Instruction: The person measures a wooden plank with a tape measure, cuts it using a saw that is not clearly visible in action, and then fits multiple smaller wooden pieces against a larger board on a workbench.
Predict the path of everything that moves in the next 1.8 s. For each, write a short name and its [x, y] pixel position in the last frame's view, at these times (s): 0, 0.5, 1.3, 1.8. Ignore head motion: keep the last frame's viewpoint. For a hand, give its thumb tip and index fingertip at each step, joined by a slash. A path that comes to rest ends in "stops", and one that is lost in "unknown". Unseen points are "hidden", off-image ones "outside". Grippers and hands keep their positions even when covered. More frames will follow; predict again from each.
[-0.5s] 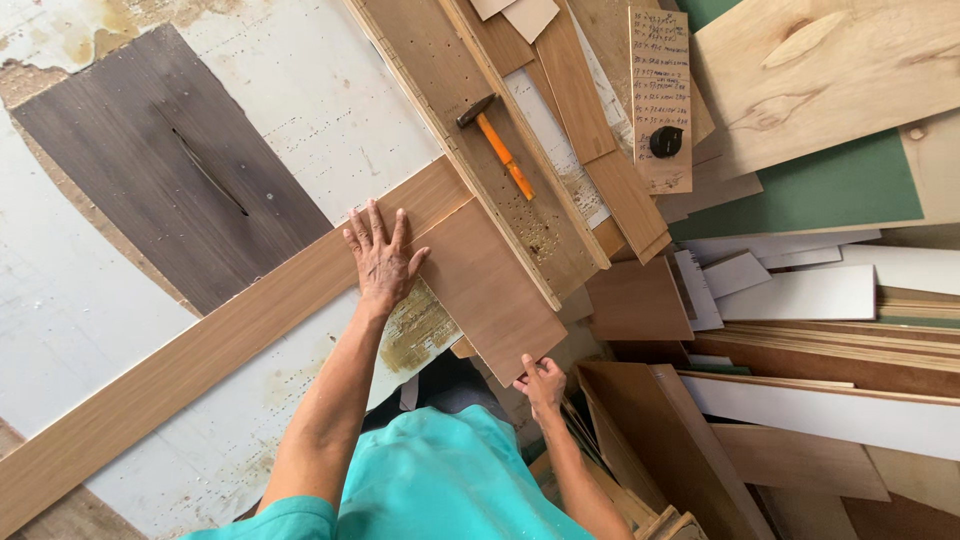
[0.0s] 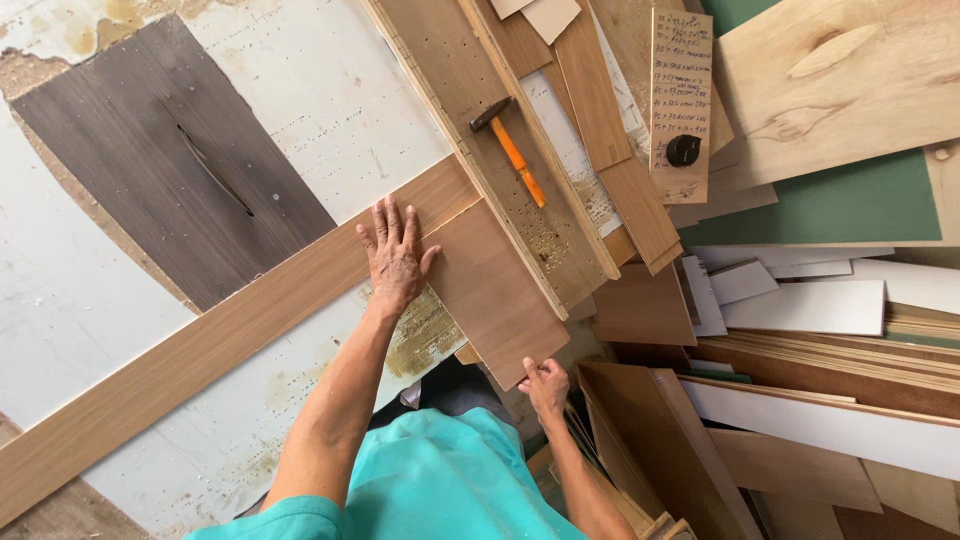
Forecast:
long wooden plank: [240, 332] [233, 311] [162, 234] [54, 286]
reddish-brown rectangular board: [494, 294] [489, 279] [446, 220] [381, 141]
left hand: [441, 248]/[412, 209] [432, 234]/[404, 194] [384, 167]/[353, 120] [311, 73]/[277, 18]
right hand: [526, 356]/[531, 364] [517, 349]/[522, 360] [480, 292]/[486, 305] [421, 218]/[430, 234]

